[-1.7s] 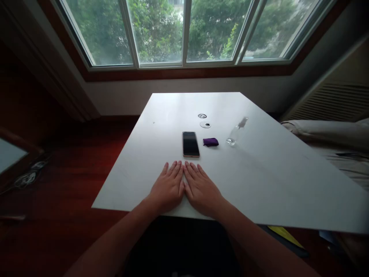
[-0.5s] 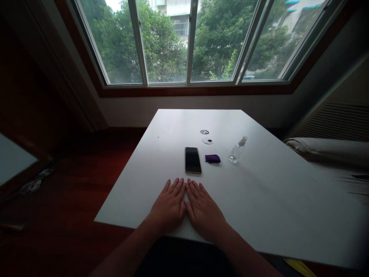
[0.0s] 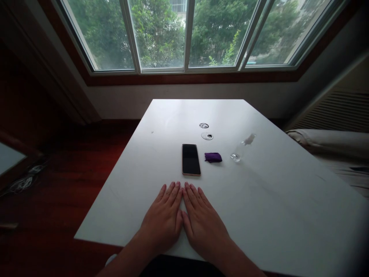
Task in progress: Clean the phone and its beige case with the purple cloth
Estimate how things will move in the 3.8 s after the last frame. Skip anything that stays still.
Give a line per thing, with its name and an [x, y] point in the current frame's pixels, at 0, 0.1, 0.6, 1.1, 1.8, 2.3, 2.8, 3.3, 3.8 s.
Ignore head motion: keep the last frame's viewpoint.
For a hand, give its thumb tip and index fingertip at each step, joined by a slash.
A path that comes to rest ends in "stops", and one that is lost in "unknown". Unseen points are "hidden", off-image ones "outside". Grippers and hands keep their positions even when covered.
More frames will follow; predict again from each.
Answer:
left hand: [181, 212]/[185, 189] [181, 212]/[186, 190] [181, 213]/[184, 192] [181, 215]/[184, 194] [182, 215]/[186, 192] [181, 216]/[184, 193] [180, 217]/[185, 195] [181, 215]/[185, 195] [174, 158]/[174, 156]
right hand: [184, 212]/[181, 190] [184, 212]/[181, 190] [182, 215]/[181, 192] [182, 216]/[181, 193] [186, 214]/[182, 192] [182, 216]/[181, 193] [182, 216]/[181, 193] [182, 216]/[181, 193] [176, 177]/[196, 159]

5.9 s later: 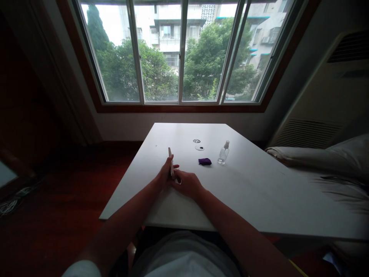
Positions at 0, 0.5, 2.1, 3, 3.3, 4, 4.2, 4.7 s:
left hand: [172, 157]/[178, 164] [171, 157]/[177, 165] [175, 158]/[178, 165] [178, 158]/[181, 165] [178, 158]/[181, 161] [181, 162]/[181, 159] stops
right hand: [170, 183]/[177, 180] [171, 182]/[174, 178] [177, 180]/[173, 168] [177, 175]/[177, 162] [180, 172]/[181, 161] [183, 165]/[184, 162] [183, 166]/[184, 165] [187, 164]/[184, 163]

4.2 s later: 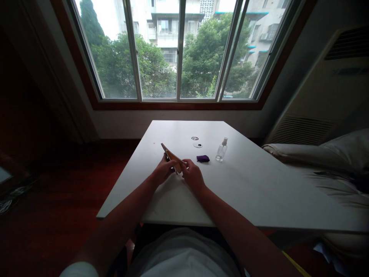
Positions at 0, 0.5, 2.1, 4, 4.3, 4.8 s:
black smartphone: [170, 160] [170, 160] hidden [187, 162] stops
right hand: [181, 163]/[182, 162] [185, 161]/[182, 161] [179, 165]/[179, 161] [191, 159]/[193, 159] [190, 161]/[194, 158] [191, 164]/[193, 162]

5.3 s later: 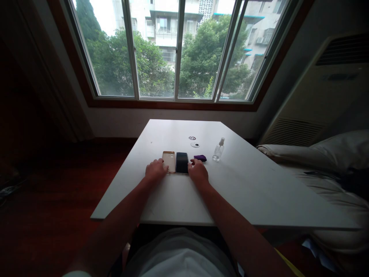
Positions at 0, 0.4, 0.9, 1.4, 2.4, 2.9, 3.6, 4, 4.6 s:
purple cloth: [200, 158] [200, 158] [200, 158] [200, 158] [197, 155] [184, 167] [168, 160] [167, 160] [168, 164]
clear spray bottle: [219, 151] [219, 151] [219, 151] [219, 151] [219, 151] [219, 151] [218, 151] [205, 150] [183, 162]
small clear bottle cap: [222, 142] [222, 142] [222, 142] [222, 142] [222, 142] [222, 142] [221, 142] [209, 139] [175, 155]
left hand: [168, 166]/[163, 162] [168, 166]/[163, 162] [168, 166]/[163, 162] [167, 166]/[162, 162] [180, 163]/[178, 161] [183, 160]/[183, 160] [168, 153]/[168, 153] [167, 153]/[164, 150] [174, 154]/[174, 153]
right hand: [189, 163]/[191, 161] [179, 168]/[182, 160] [179, 169]/[181, 163] [181, 168]/[181, 162] [202, 152]/[201, 152] [192, 155]/[190, 157] [214, 151]/[223, 148] [203, 152]/[207, 149] [183, 169]/[183, 159]

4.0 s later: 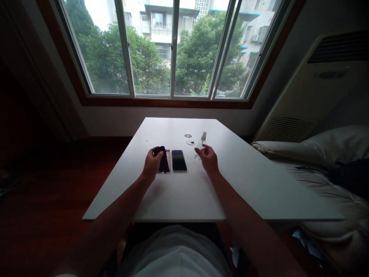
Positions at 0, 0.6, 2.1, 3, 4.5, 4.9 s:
purple cloth: [162, 158] [163, 162] [142, 175] [167, 159] stops
clear spray bottle: [200, 147] [178, 160] [186, 156] [181, 160] [178, 163] [178, 163]
small clear bottle cap: [204, 136] [169, 153] [166, 173] hidden hidden hidden
left hand: [162, 151]/[159, 149] [169, 152]/[168, 151] [161, 164]/[159, 164] [162, 151]/[164, 148] [164, 152]/[166, 149] [165, 152]/[168, 150]
right hand: [197, 149]/[202, 146] [178, 167]/[178, 157] [182, 160]/[186, 151] [178, 168]/[180, 148] [176, 168]/[174, 150] [175, 169]/[173, 153]

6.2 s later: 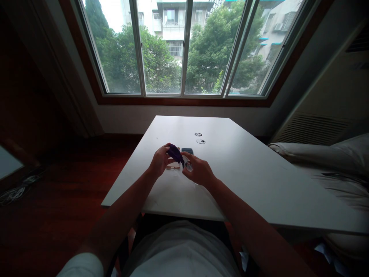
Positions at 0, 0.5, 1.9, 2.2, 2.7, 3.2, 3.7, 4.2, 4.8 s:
purple cloth: [175, 154] [176, 155] [180, 158] [178, 156] [174, 152] [166, 154] [169, 160] [170, 160] [164, 151]
left hand: [170, 146]/[173, 144] [172, 146]/[176, 145] [176, 148]/[181, 147] [173, 146]/[177, 144] [167, 144]/[171, 142] [166, 145]/[164, 141] [176, 165]/[174, 164] [177, 166]/[174, 163] [174, 152]/[173, 150]
right hand: [185, 168]/[182, 153] [184, 168]/[182, 151] [185, 166]/[185, 151] [184, 167]/[183, 152] [185, 166]/[186, 149] [185, 164]/[191, 148] [185, 165]/[189, 150] [185, 163]/[191, 151] [184, 165]/[184, 153]

